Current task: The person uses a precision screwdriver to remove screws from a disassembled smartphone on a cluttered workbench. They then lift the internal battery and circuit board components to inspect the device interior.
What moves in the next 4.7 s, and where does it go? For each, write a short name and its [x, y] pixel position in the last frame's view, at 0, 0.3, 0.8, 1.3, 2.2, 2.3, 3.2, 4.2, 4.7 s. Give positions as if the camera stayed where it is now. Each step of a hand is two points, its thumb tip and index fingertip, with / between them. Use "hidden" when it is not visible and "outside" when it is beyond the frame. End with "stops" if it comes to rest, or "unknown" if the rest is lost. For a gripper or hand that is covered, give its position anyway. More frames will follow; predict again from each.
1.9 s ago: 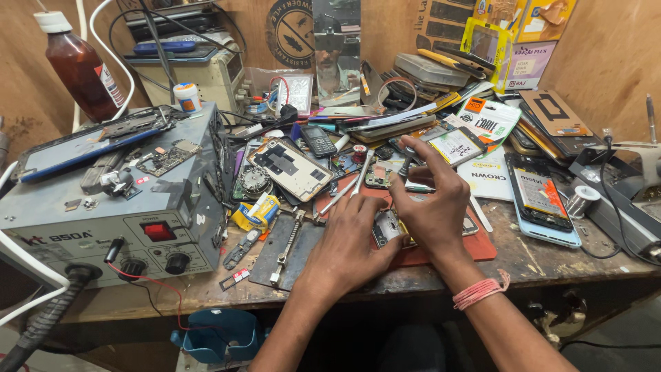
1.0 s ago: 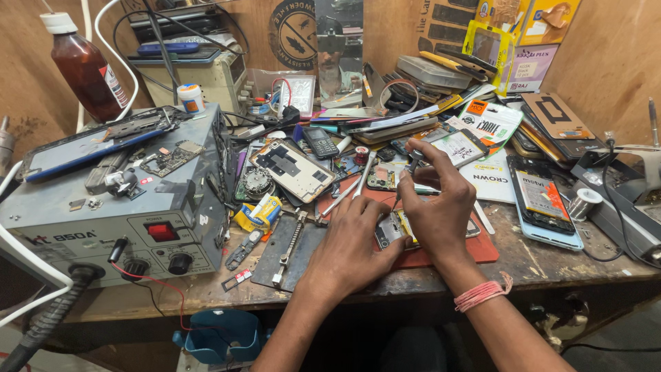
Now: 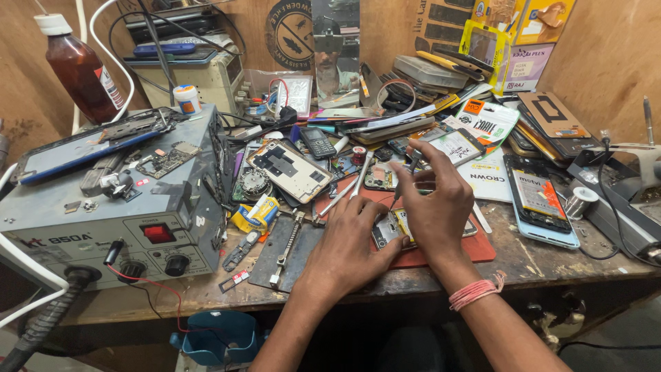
gray precision screwdriver: [410, 172] [412, 173] [411, 172] [409, 170] [402, 172] [406, 169] [403, 169] [410, 174] [442, 182]
left hand: [401, 244]/[382, 210] [400, 244]/[382, 209] [400, 244]/[382, 209] [401, 244]/[382, 209] [375, 212]/[369, 206] [372, 208]/[366, 204] [285, 185]/[292, 162] [360, 234]/[368, 209] [388, 253]/[360, 204]
right hand: [394, 166]/[413, 143] [392, 167]/[412, 145] [394, 173]/[413, 141] [403, 174]/[413, 139] [395, 171]/[413, 137] [400, 167]/[420, 134] [393, 170]/[413, 137] [397, 169]/[419, 137] [435, 175]/[455, 146]

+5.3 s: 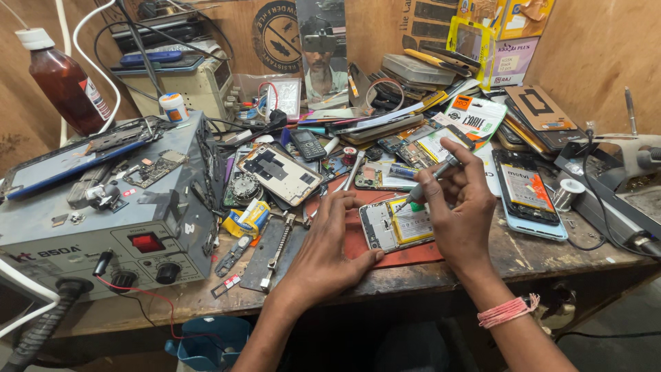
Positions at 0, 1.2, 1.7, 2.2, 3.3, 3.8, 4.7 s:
gray precision screwdriver: [429, 181] [420, 184] [399, 195] [406, 190] [390, 198] [389, 202] [376, 198]
left hand: [380, 258]/[358, 203] [376, 256]/[356, 209] [366, 251]/[363, 206] [364, 244]/[362, 208] [363, 237]/[368, 215] [353, 234]/[368, 218] [348, 228]/[366, 197]
right hand: [423, 175]/[442, 142] [411, 181]/[429, 145] [384, 213]/[390, 161] [392, 199]/[412, 144] [378, 216]/[385, 164] [369, 212]/[378, 172] [367, 217]/[359, 170]

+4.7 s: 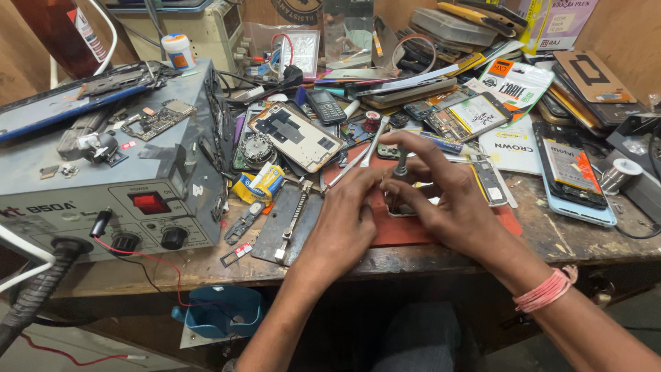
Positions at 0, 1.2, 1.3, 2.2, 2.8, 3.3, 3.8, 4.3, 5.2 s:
gray precision screwdriver: [401, 168] [406, 173] [411, 170] [409, 170] [414, 171] [404, 173] [402, 173] [399, 177] [391, 180]
left hand: [364, 200]/[387, 167] [365, 214]/[376, 160] [365, 213]/[376, 160] [366, 218]/[378, 165] [366, 214]/[378, 166] [371, 202]/[378, 157] [397, 187]/[402, 167] [401, 190]/[398, 168] [391, 187]/[402, 178]
right hand: [388, 189]/[384, 137] [393, 194]/[391, 135] [395, 188]/[396, 134] [398, 189]/[394, 134] [400, 188]/[407, 132] [400, 197]/[390, 138] [405, 166]/[385, 145] [405, 167]/[385, 150] [392, 166]/[377, 151]

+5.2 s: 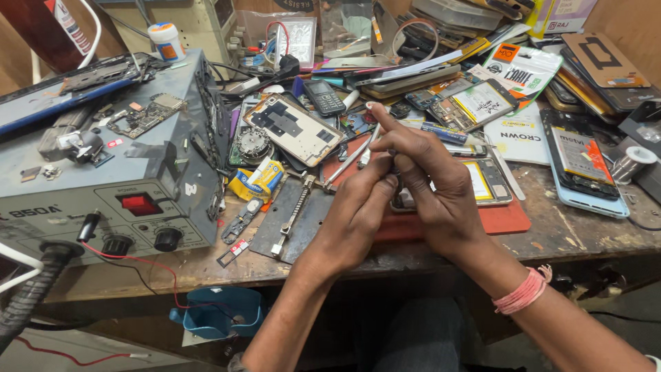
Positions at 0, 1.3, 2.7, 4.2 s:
gray precision screwdriver: [393, 174] [396, 166] [413, 152] [465, 175]
left hand: [393, 180]/[404, 170] [394, 181]/[404, 166] [362, 191]/[391, 165] [402, 206]/[401, 155]
right hand: [394, 158]/[378, 144] [399, 156]/[378, 144] [396, 162]/[407, 109] [429, 196]/[452, 166]

